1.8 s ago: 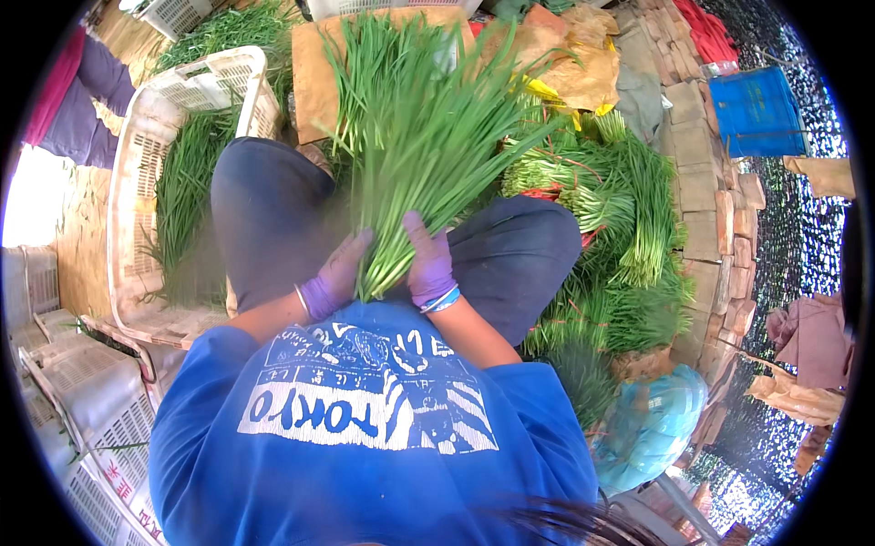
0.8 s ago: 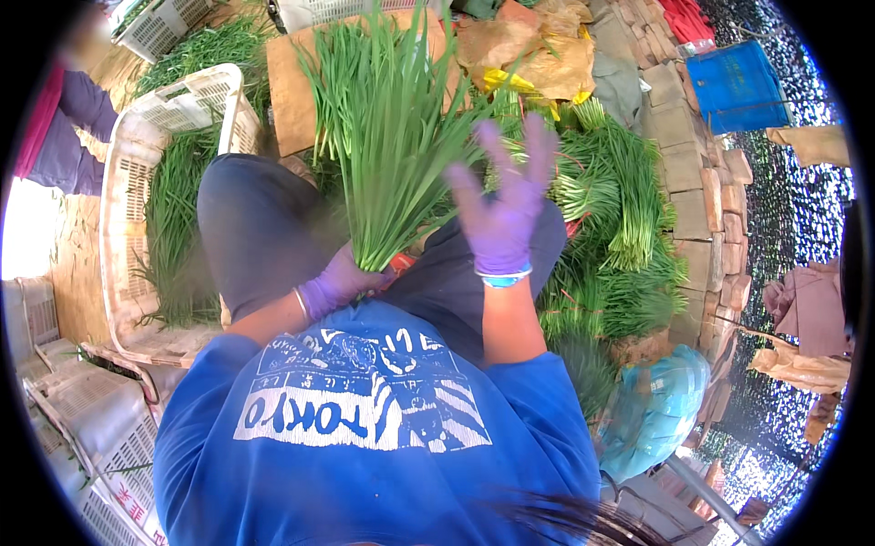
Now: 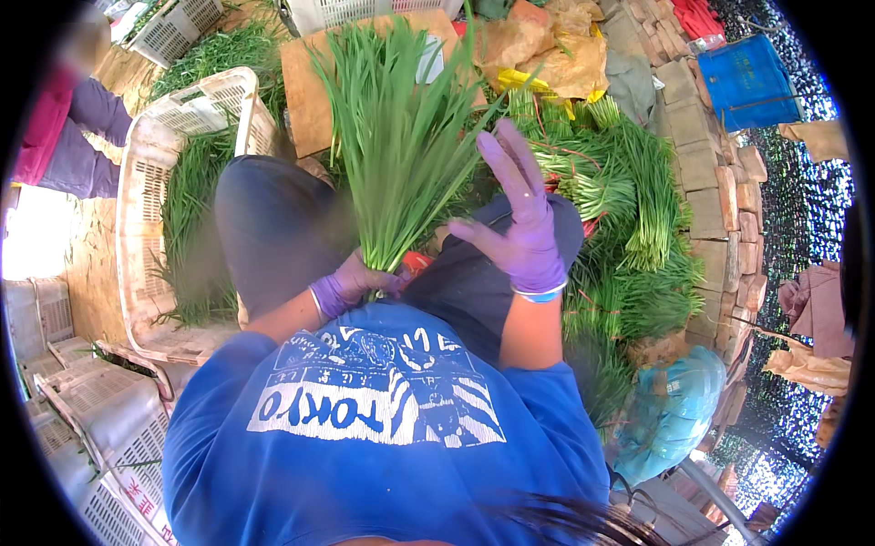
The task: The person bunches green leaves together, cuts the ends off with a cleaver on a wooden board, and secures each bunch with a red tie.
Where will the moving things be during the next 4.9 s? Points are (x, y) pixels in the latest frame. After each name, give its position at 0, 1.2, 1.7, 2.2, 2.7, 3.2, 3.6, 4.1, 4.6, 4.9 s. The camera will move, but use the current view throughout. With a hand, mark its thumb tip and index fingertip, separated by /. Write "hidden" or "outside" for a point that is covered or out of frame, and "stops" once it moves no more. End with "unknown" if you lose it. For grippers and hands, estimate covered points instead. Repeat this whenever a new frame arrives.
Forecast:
bunch of long green leaves: (394, 171) (392, 186) (380, 173) (378, 170) (352, 134) (371, 131) (374, 129) (378, 130) (402, 145) (398, 142)
left hand: (400, 285)/(406, 267) (402, 286)/(409, 260) (397, 233)/(416, 221) (403, 219)/(425, 219) (390, 214)/(389, 198) (397, 251)/(397, 231) (398, 262)/(399, 244) (399, 265)/(401, 246) (413, 282)/(420, 252) (412, 280)/(417, 256)
right hand: (463, 221)/(492, 145) (504, 163)/(510, 161) (507, 176)/(494, 169) (448, 218)/(438, 222) (441, 303)/(432, 314) (474, 133)/(500, 71) (475, 119)/(528, 68) (507, 117)/(502, 115) (445, 161)/(464, 111) (440, 153)/(452, 127)

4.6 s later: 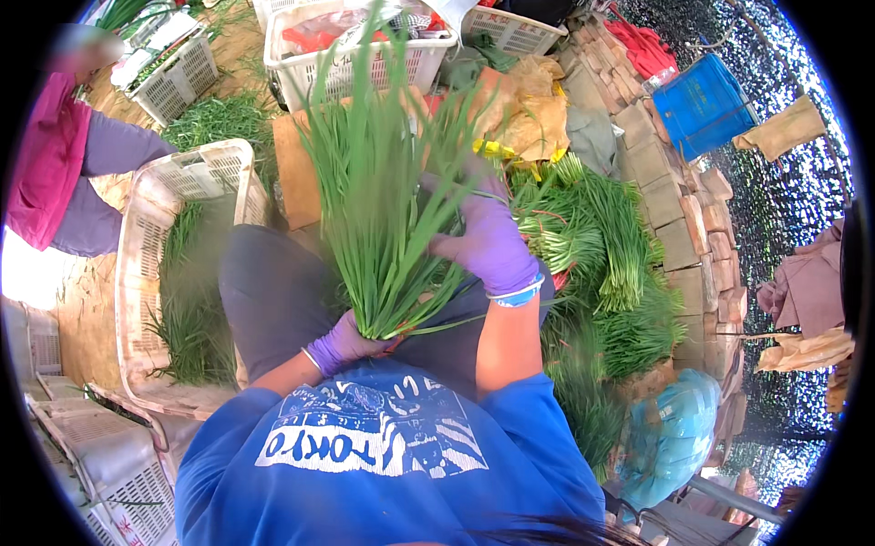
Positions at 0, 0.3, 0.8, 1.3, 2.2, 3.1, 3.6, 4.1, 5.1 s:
bunch of long green leaves: (383, 218) (379, 215) (368, 211) (376, 217) (336, 162) (351, 147) (355, 159) stops
left hand: (398, 342)/(403, 315) (397, 341)/(401, 319) (385, 333)/(385, 305) (391, 340)/(396, 316) (364, 248)/(341, 204) (377, 203)/(326, 167) (370, 221)/(327, 180) (378, 223)/(328, 186) (383, 223)/(338, 186)
right hand: (420, 231)/(435, 186) (416, 224)/(426, 200) (489, 186)/(501, 158) (402, 236)/(414, 196) (572, 214)/(576, 203) (378, 178)/(396, 178) (379, 133)/(381, 114) (403, 123)/(408, 120) (399, 42)/(386, 44)

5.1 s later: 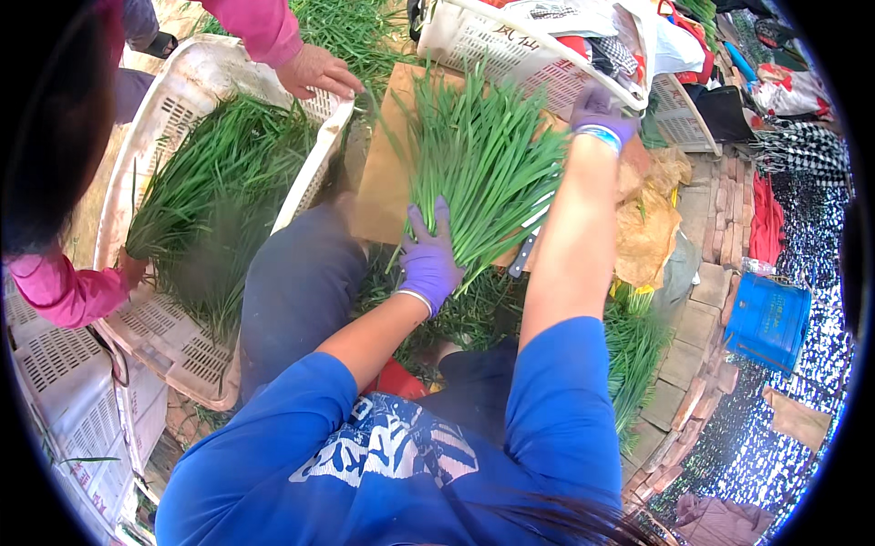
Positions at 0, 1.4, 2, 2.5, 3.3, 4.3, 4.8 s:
bunch of long green leaves: (472, 171) (481, 177) (479, 147) (486, 146) (486, 146) (516, 206) (482, 229)
red tie: hidden hidden hidden hidden (525, 383) (540, 468) (513, 402)
left hand: (461, 269)/(440, 201) (446, 244)/(422, 176) (424, 210)/(407, 143) (426, 208)/(407, 138) (429, 207)/(412, 137) (466, 241)/(499, 195) (443, 416)/(445, 418)
right hand: (613, 89)/(595, 74) (663, 255)/(657, 247) (549, 421)/(548, 412) (525, 396)/(516, 398) (520, 386)/(525, 380) (538, 480)/(532, 480) (466, 435)/(455, 425)

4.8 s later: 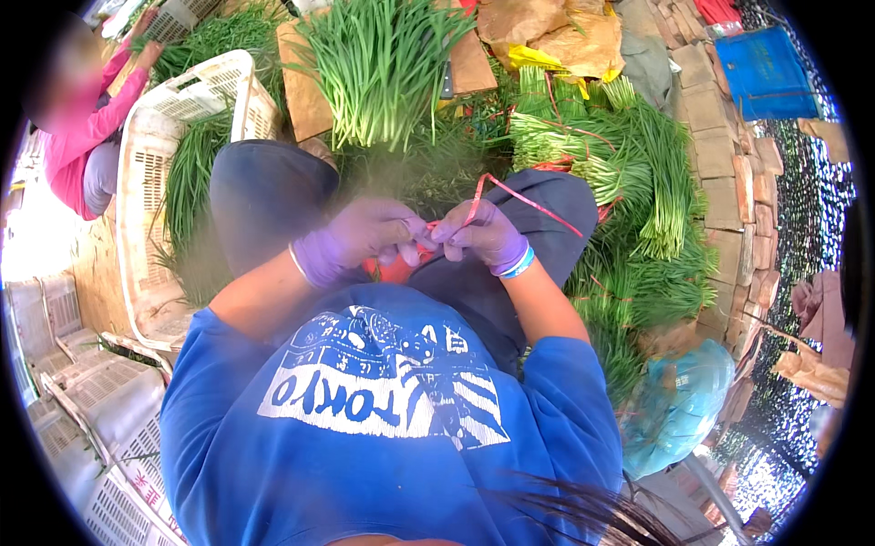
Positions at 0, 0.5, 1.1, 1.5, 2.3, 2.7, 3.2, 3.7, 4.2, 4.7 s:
bunch of long green leaves: (379, 71) (379, 71) (379, 71) (386, 68) (354, 53) (338, 42) (334, 58) stops
red tie: (484, 180) (436, 173) (432, 136) (438, 110) hidden hidden (349, 102) stops
left hand: (418, 227)/(428, 236) (342, 194)/(336, 207) (296, 128)/(285, 135) (304, 104)/(302, 110) (343, 103)/(343, 104) (352, 102)/(352, 104) (346, 111)/(338, 104) (355, 100)/(352, 96) stops
right hand: (457, 241)/(438, 234) (467, 163)/(461, 162) (414, 134)/(406, 133) (428, 110)/(430, 104) (403, 80)/(399, 70) (352, 98)/(351, 97) (362, 96)/(364, 97) (356, 95)/(365, 95) (351, 93)/(359, 92) (354, 95)/(357, 94)

